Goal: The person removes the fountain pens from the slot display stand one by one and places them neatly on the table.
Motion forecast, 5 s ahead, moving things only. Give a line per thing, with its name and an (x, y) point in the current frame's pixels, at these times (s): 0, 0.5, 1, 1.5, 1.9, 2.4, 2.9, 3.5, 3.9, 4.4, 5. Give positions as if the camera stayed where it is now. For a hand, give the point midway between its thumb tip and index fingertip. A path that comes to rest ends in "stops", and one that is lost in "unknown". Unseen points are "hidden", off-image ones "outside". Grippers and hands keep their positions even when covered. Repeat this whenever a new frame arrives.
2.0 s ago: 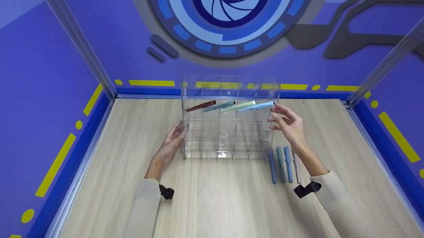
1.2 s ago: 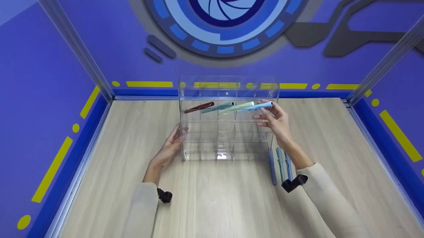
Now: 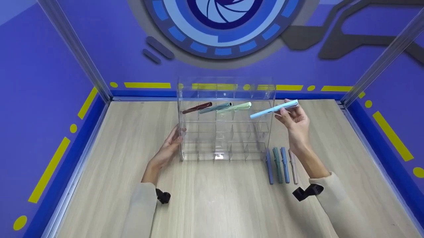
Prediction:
light blue fountain pen: (274, 110) (290, 119) (304, 132) (309, 142) (307, 152) (307, 164) (304, 168) (302, 166) stops
right hand: (285, 107) (298, 113) (310, 124) (310, 134) (307, 143) (306, 155) (303, 159) (300, 157) (304, 157) (297, 150) (273, 135)

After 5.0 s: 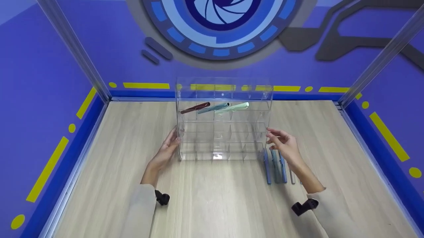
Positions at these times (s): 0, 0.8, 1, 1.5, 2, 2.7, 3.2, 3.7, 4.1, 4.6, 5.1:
pale green fountain pen: (233, 108) (233, 108) (232, 108) (234, 108) (243, 108) (265, 112) (281, 119) (293, 124) (302, 131) (304, 140) (307, 144)
right hand: (270, 135) (249, 109) (243, 109) (241, 110) (253, 111) (275, 112) (291, 115) (303, 118) (311, 124) (311, 131) (312, 137)

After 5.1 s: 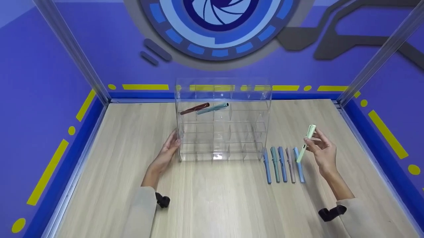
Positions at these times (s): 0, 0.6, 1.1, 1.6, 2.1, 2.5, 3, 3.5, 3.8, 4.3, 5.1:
pale green fountain pen: (306, 143) (309, 152) (311, 156) (308, 162) stops
right hand: (311, 136) (314, 143) (314, 148) (310, 155) (307, 159) (307, 159) (307, 159) (309, 155) (302, 148) (283, 140) (239, 118)

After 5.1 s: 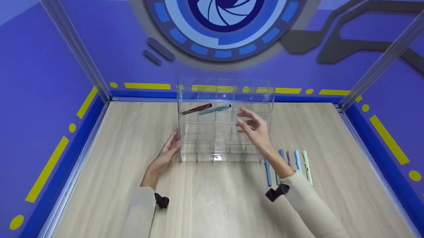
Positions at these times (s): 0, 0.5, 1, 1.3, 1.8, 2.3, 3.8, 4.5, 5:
teal fountain pen: (215, 109) (215, 109) (215, 110) (214, 110) (220, 108) (237, 110) (304, 143) (317, 156) (324, 156)
right hand: (241, 119) (226, 109) (221, 112) (220, 112) (226, 111) (245, 111) (306, 136) (321, 148) (326, 149)

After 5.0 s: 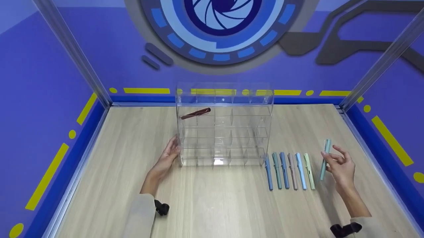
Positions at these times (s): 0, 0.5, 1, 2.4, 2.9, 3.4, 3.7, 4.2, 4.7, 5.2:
teal fountain pen: (325, 159) (326, 164) (324, 171) (320, 172) stops
right hand: (328, 151) (325, 158) (322, 166) (318, 169) (322, 166) (299, 151) (283, 143) (254, 134) (227, 123) (211, 116)

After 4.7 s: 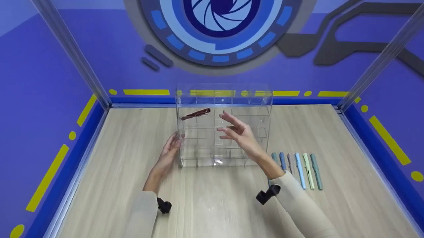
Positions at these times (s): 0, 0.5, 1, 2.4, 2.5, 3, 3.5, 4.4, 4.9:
dark red fountain pen: (196, 114) (196, 114) (195, 114) (229, 115) (232, 116) (252, 124) (263, 133) (280, 155) (291, 159)
right hand: (226, 123) (210, 116) (204, 114) (246, 108) (248, 109) (261, 113) (269, 123) (282, 143) (293, 149)

